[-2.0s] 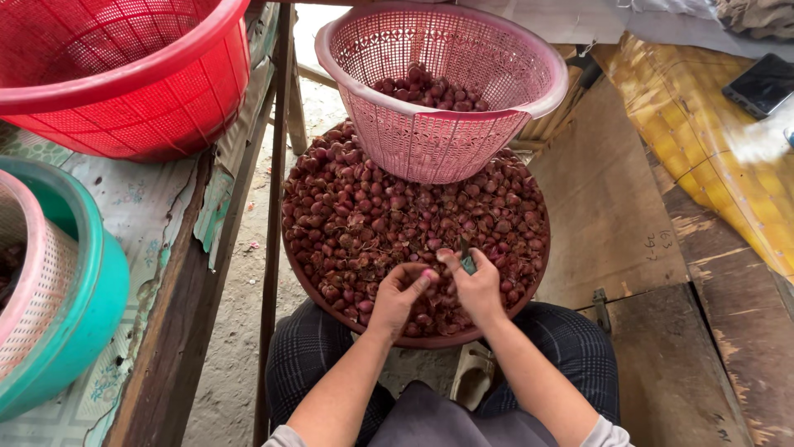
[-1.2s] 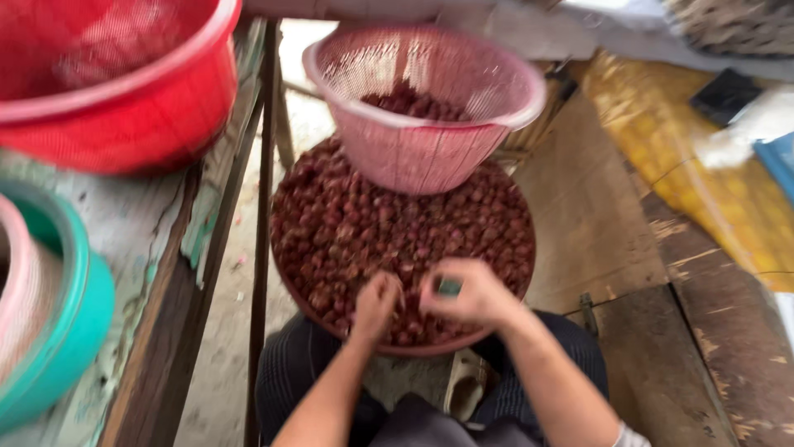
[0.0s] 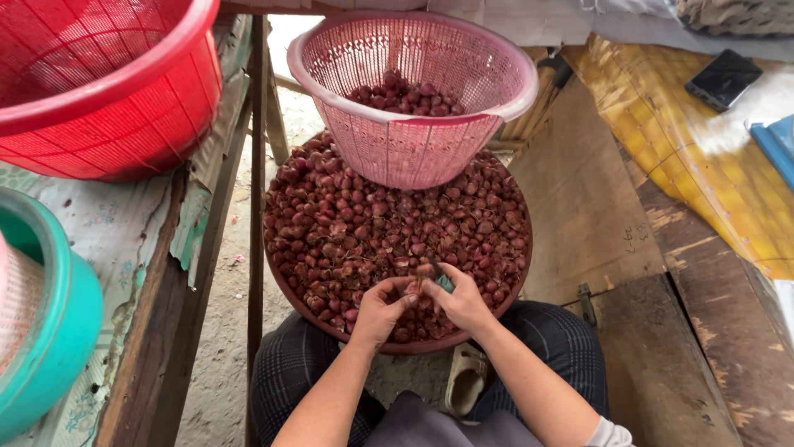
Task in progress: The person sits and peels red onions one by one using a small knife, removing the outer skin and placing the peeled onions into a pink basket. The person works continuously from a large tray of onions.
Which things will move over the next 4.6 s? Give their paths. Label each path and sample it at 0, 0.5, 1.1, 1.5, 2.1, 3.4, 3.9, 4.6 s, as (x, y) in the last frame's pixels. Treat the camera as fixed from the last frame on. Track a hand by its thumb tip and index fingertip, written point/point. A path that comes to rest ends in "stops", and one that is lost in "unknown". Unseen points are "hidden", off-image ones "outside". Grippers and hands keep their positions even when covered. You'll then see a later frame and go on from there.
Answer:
small knife with teal handle: (442, 281) (440, 274) (419, 286) (418, 286) (430, 293) (425, 254) (425, 273) (422, 283)
small red onion: (413, 288) (407, 284) (403, 286) (403, 288) (411, 290) (400, 262) (407, 272) (403, 281)
left hand: (414, 295)/(414, 281) (406, 286)/(404, 277) (401, 283)/(398, 283) (399, 287)/(398, 284) (407, 288)/(406, 290) (396, 264)/(398, 256) (405, 274)/(405, 265) (401, 278)/(399, 276)
right hand: (424, 285)/(423, 277) (423, 271)/(424, 268) (418, 290)/(413, 271) (416, 287)/(413, 274) (413, 300)/(411, 276) (405, 257)/(413, 252) (405, 265)/(413, 269) (415, 284)/(411, 269)

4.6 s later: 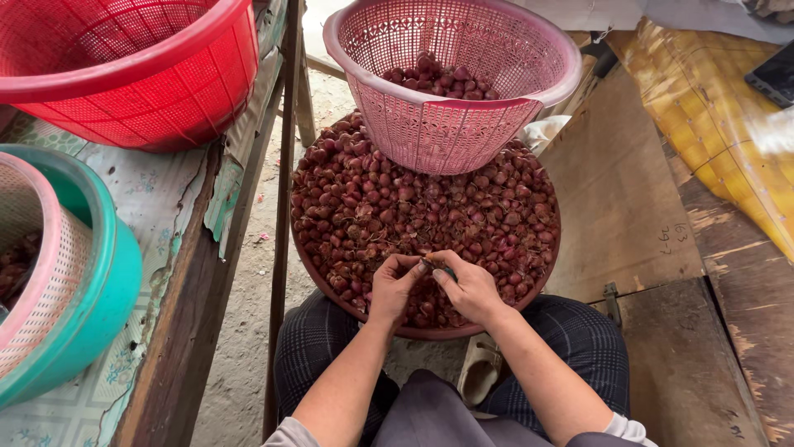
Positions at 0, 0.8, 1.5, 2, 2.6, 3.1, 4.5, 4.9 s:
small knife with teal handle: (444, 271) (442, 273) (433, 277) (463, 264) (458, 263) (446, 270) hidden (449, 272)
left hand: (423, 265)/(421, 262) (412, 263)/(418, 259) (397, 257)/(401, 263) (418, 287)/(424, 275) (428, 267)/(430, 264) (424, 264)/(418, 256) (433, 276)/(427, 266) (431, 274)/(427, 272)
right hand: (437, 271)/(433, 256) (439, 275)/(430, 262) (428, 284)/(428, 267) (446, 263)/(454, 245) (439, 261)/(438, 255) (440, 269)/(431, 261) (451, 254)/(452, 234) (437, 270)/(431, 264)

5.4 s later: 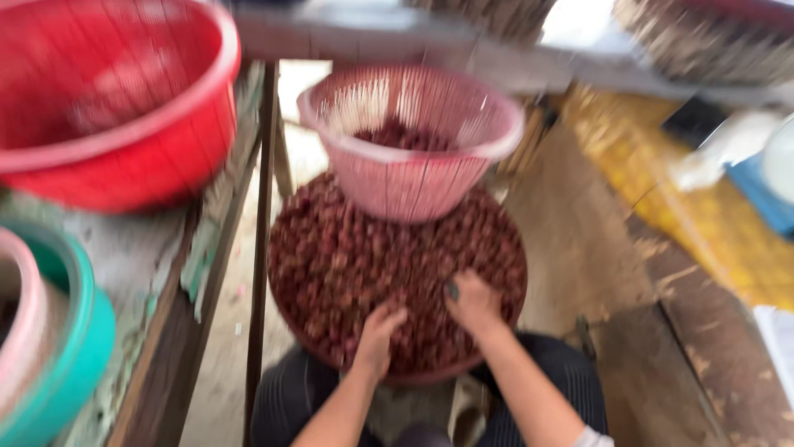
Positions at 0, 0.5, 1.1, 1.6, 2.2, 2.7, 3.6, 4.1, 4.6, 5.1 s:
small knife with teal handle: (452, 289) (431, 294) (429, 302) (446, 309) (469, 234) (471, 279) (478, 297) (449, 309) (451, 309) (454, 298)
left hand: (403, 308)/(406, 299) (411, 288)/(410, 290) (405, 302)/(403, 306) (359, 285)/(388, 301) (378, 275)/(392, 270) (415, 350)/(415, 343) (437, 320)/(444, 308) (424, 307)/(425, 304) (424, 308)/(422, 302) (416, 306)/(418, 299)
right hand: (444, 292)/(453, 279) (411, 293)/(412, 289) (410, 296)/(409, 296) (430, 300)/(425, 294) (466, 177)/(448, 183) (454, 275)/(458, 265) (465, 298)/(465, 283) (429, 309)/(430, 305) (431, 309)/(431, 308) (438, 299)/(434, 295)

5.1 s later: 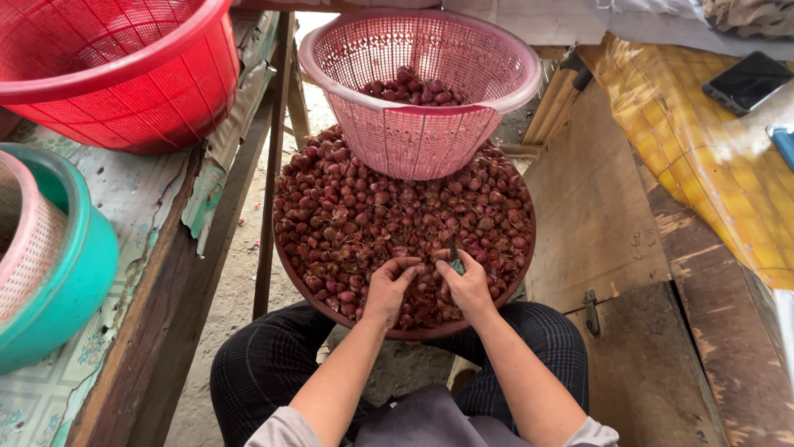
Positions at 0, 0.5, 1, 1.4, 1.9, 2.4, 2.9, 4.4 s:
small knife with teal handle: (455, 261) (436, 275) (435, 271) (444, 282) (468, 268) (491, 255) (454, 274) (441, 275)
left hand: (416, 266)/(418, 260) (414, 266)/(411, 261) (416, 266)/(415, 261) (419, 269)/(417, 260) (409, 269)/(408, 263) (419, 268)/(418, 270) (430, 264)/(437, 261) (420, 264)/(420, 265)
right hand: (438, 261)/(435, 257) (429, 275)/(425, 257) (429, 274)/(423, 264) (444, 259)/(434, 255) (434, 272)/(428, 256) (475, 260)/(492, 250) (435, 267)/(439, 266) (435, 272)/(429, 264)

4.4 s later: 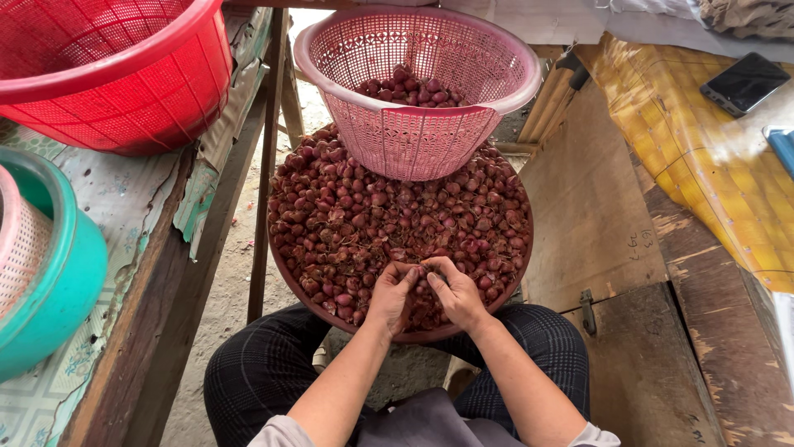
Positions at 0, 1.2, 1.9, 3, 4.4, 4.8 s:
small knife with teal handle: (437, 277) (449, 274) (466, 263) (458, 264) (445, 292) (446, 274)
right hand: (430, 274)/(424, 265) (428, 274)/(433, 248) (458, 271)/(470, 260) (444, 264)/(439, 252) (438, 277)/(428, 260) (436, 271)/(428, 261)

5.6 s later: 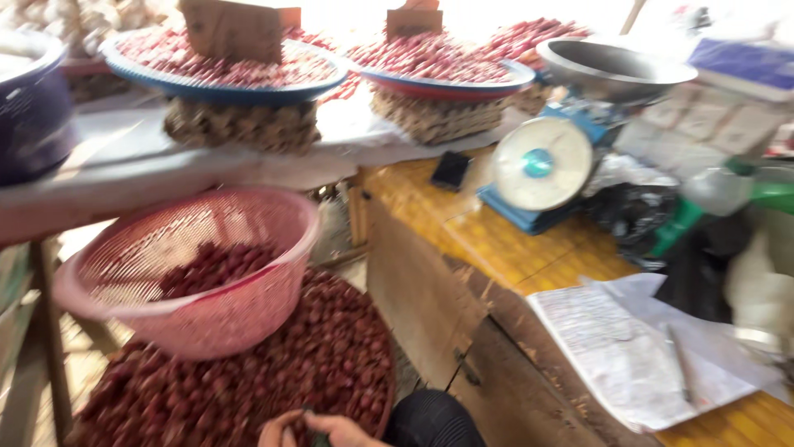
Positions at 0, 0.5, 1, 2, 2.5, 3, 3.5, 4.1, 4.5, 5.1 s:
small knife with teal handle: (315, 433) (340, 428) (342, 320) (333, 392) (329, 423) (344, 431) (328, 424) (325, 425) (331, 419) (341, 410)
small red onion: hidden hidden hidden (302, 424) (308, 428) (312, 424) (308, 431) (303, 425) (314, 432) (325, 423)
left hand: (302, 420)/(293, 410) (267, 420)/(259, 403) outside/(317, 434) (304, 426)/(301, 420) (310, 429)/(305, 431) (314, 432)/(307, 424) (309, 433)/(291, 424) (297, 430)/(290, 429) (311, 435)/(303, 433) (316, 423)/(319, 410)
right hand: (296, 400)/(288, 408) (310, 406)/(307, 411) (322, 314)/(318, 303) (322, 414)/(313, 397) (318, 427)/(313, 419) (327, 414)/(317, 412) (323, 428)/(311, 422) (318, 431)/(309, 413) (330, 408)/(324, 394) (325, 424)/(327, 415)

